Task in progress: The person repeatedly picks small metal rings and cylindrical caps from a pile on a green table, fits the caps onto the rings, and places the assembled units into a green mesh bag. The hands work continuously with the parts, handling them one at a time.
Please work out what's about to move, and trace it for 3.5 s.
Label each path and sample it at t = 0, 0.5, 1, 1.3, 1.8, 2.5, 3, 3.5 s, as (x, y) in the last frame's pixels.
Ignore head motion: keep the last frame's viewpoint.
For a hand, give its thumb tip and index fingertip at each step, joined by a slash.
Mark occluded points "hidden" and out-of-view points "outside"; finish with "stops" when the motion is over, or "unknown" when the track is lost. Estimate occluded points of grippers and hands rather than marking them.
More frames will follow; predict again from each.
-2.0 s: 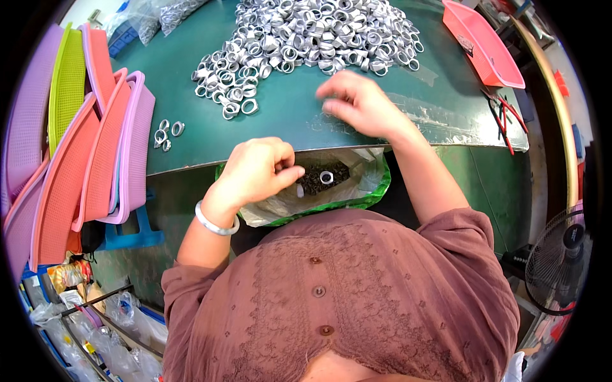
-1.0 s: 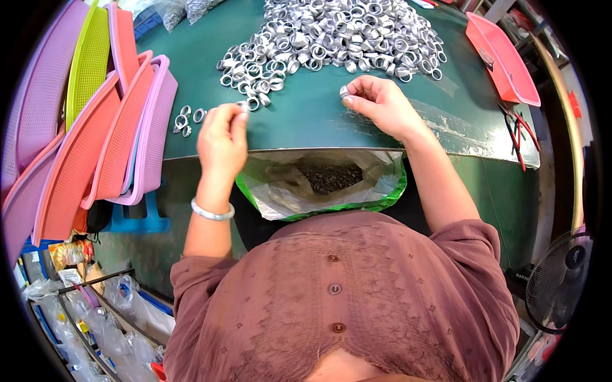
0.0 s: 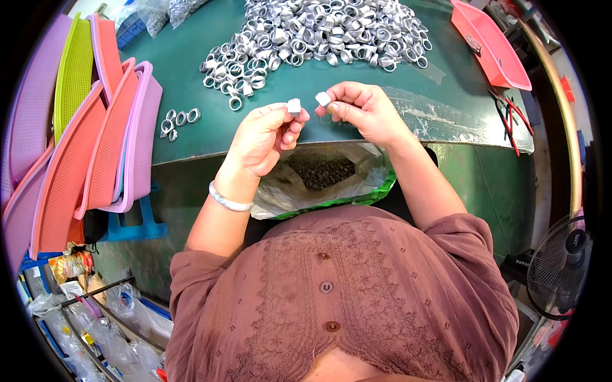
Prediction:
silver metal ring: (323, 98) (324, 147) hidden hidden hidden hidden hidden hidden
silver metal ring: (295, 106) (310, 161) hidden hidden hidden hidden hidden hidden
silver metal ring: hidden hidden (265, 83) (289, 93) (291, 111) hidden hidden hidden
silver metal ring: hidden hidden (329, 62) (323, 81) (319, 105) hidden hidden hidden
silver metal ring: hidden hidden hidden hidden (236, 103) (236, 103) (245, 101) (260, 113)
silver metal ring: hidden hidden hidden hidden hidden (249, 90) (268, 95) (278, 106)
left hand: (291, 108)/(302, 117) (300, 147)/(297, 148) (262, 85)/(253, 82) (283, 92)/(292, 98) (289, 110)/(299, 118) (254, 120)/(248, 118) (253, 108)/(246, 99) (268, 122)/(261, 107)
right hand: (330, 107)/(320, 102) (338, 147)/(329, 136) (330, 70)/(338, 66) (326, 91)/(323, 89) (325, 117)/(317, 109) (280, 99)/(256, 88) (278, 100)/(277, 96) (288, 113)/(286, 111)

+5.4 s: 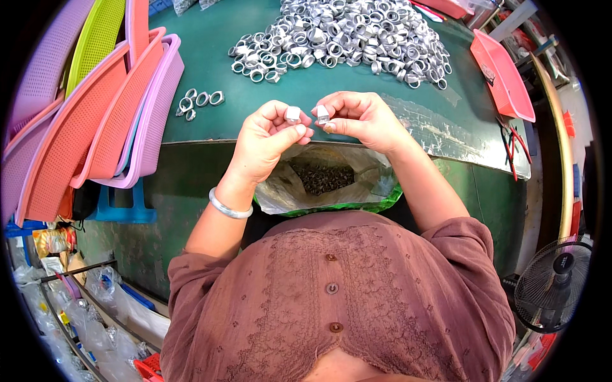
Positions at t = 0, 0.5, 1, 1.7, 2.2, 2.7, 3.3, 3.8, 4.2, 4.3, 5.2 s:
silver metal ring: hidden hidden (331, 69) (344, 94) (351, 100) (358, 108) (385, 98) (479, 75) (515, 86) (513, 88) (510, 88)
silver metal ring: hidden hidden hidden hidden hidden (351, 90) (351, 90) (355, 89) (358, 96) (358, 98) (336, 141)
left hand: (301, 126)/(297, 117) (306, 167)/(309, 160) (307, 68)/(302, 59) (305, 119)/(306, 111) (310, 115)/(311, 110) (323, 122)/(320, 95) (327, 124)/(328, 103) (345, 91)/(352, 81) (356, 94)/(363, 89) (356, 97)/(362, 91) (336, 142)/(345, 142)
right hand: (327, 126)/(320, 115) (342, 109)/(332, 90) (331, 82)/(323, 61) (338, 104)/(350, 91) (353, 109)/(348, 94) (358, 121)/(353, 102) (379, 105)/(378, 94) (473, 77)/(475, 68) (509, 81)/(513, 78) (506, 84)/(510, 80) (350, 145)/(347, 127)

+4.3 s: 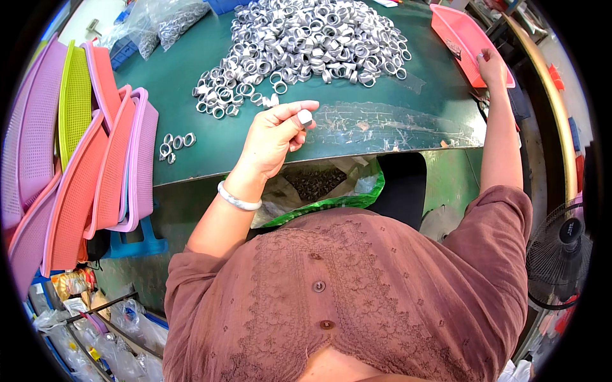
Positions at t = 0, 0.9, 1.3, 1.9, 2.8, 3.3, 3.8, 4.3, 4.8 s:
silver metal ring: (305, 117) (294, 162) hidden hidden hidden hidden hidden hidden hidden
silver metal ring: (274, 99) (274, 99) (274, 99) (292, 105) hidden hidden hidden hidden hidden
left hand: (305, 115)/(313, 106) (297, 161)/(306, 159) (285, 163)/(288, 147) (271, 116)/(274, 111) (260, 137)/(256, 128) (270, 101)/(253, 77) (300, 128)/(276, 90) (291, 141)/(279, 109) (291, 145)/(287, 133)
right hand: (477, 53)/(481, 48) (309, 162)/(301, 146) (289, 111)/(275, 97) (297, 112)/(293, 109) (340, 89)/(342, 67) (304, 79)/(303, 49) (296, 114)/(288, 91) (332, 109)/(322, 77) (326, 138)/(323, 126)

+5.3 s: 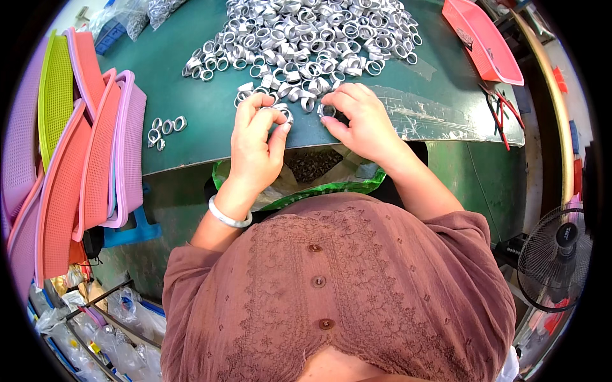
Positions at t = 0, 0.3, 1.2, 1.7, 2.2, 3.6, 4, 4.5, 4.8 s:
silver metal ring: (285, 117) (297, 126) (296, 171) hidden hidden hidden hidden hidden hidden
silver metal ring: (327, 111) (323, 114) (324, 156) hidden hidden hidden hidden hidden hidden
silver metal ring: hidden hidden (308, 103) (308, 102) (315, 119) hidden hidden hidden hidden
silver metal ring: hidden (355, 91) (355, 91) (355, 91) (355, 91) (355, 91) (357, 97) (363, 99) (351, 113)
silver metal ring: hidden hidden hidden hidden hidden hidden hidden (334, 82) (326, 109)
left hand: (284, 126)/(282, 122) (287, 124)/(293, 122) (295, 175)/(290, 172) (303, 115)/(296, 110) (304, 117)/(303, 111) (298, 155)/(308, 146) (326, 91)/(337, 86) (324, 90)/(330, 86) (317, 118)/(317, 111)
right hand: (325, 121)/(326, 105) (330, 127)/(323, 110) (333, 157)/(322, 138) (317, 111)/(316, 106) (319, 131)/(320, 119) (338, 131)/(338, 115) (352, 104)/(359, 88) (361, 112)/(362, 95) (350, 126)/(350, 104)

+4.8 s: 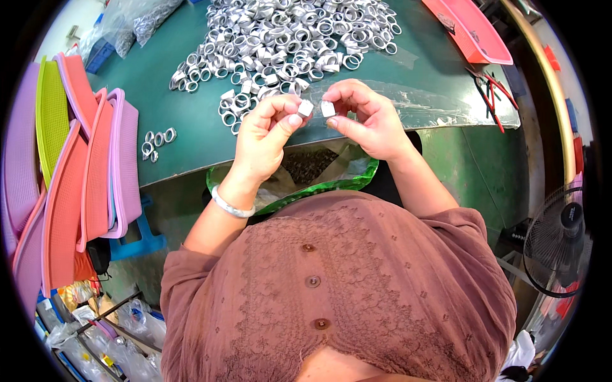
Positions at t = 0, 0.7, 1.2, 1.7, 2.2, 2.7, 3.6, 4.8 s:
silver metal ring: (328, 109) (303, 154) hidden hidden hidden hidden hidden hidden
silver metal ring: (305, 108) (290, 168) hidden hidden hidden hidden hidden hidden
silver metal ring: hidden hidden (264, 111) (259, 111) (271, 129) (290, 168) hidden hidden
silver metal ring: hidden hidden (301, 86) (293, 105) (292, 121) (300, 152) hidden hidden
left hand: (297, 117)/(296, 111) (282, 175)/(283, 170) (260, 114)/(260, 103) (251, 110)/(258, 102) (270, 123)/(278, 116) (286, 163)/(294, 161) (291, 99)/(292, 93) (264, 95)/(260, 87)
right hand: (331, 122)/(328, 100) (317, 159)/(302, 139) (309, 97)/(299, 87) (297, 115)/(294, 111) (300, 130)/(293, 123) (316, 156)/(305, 148) (322, 85)/(314, 87) (293, 105)/(289, 96)

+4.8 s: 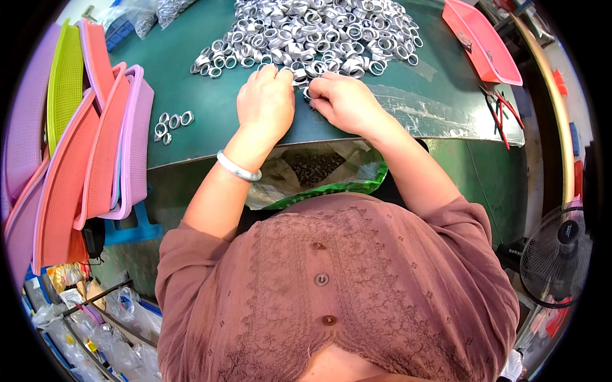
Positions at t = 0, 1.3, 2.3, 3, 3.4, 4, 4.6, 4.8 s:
silver metal ring: hidden (264, 122) (278, 132) hidden hidden hidden hidden hidden
silver metal ring: hidden (282, 93) (293, 127) hidden hidden hidden hidden hidden
silver metal ring: hidden hidden hidden hidden (272, 94) (279, 88) (297, 119) (289, 123)
silver metal ring: hidden hidden hidden hidden (306, 103) (313, 98) (310, 114) (307, 117)
left hand: (289, 90)/(286, 81) (268, 133)/(263, 121) (272, 140)/(272, 134) (275, 121)/(272, 109) (271, 102)/(270, 97) (281, 88)/(281, 93) (282, 117)/(296, 116) (274, 119)/(288, 117)
right hand: (315, 103)/(312, 93) (297, 108)/(285, 97) (305, 132)/(297, 128) (291, 107)/(286, 97) (305, 111)/(306, 96) (318, 111)/(312, 77) (320, 126)/(309, 95) (318, 129)/(305, 99)

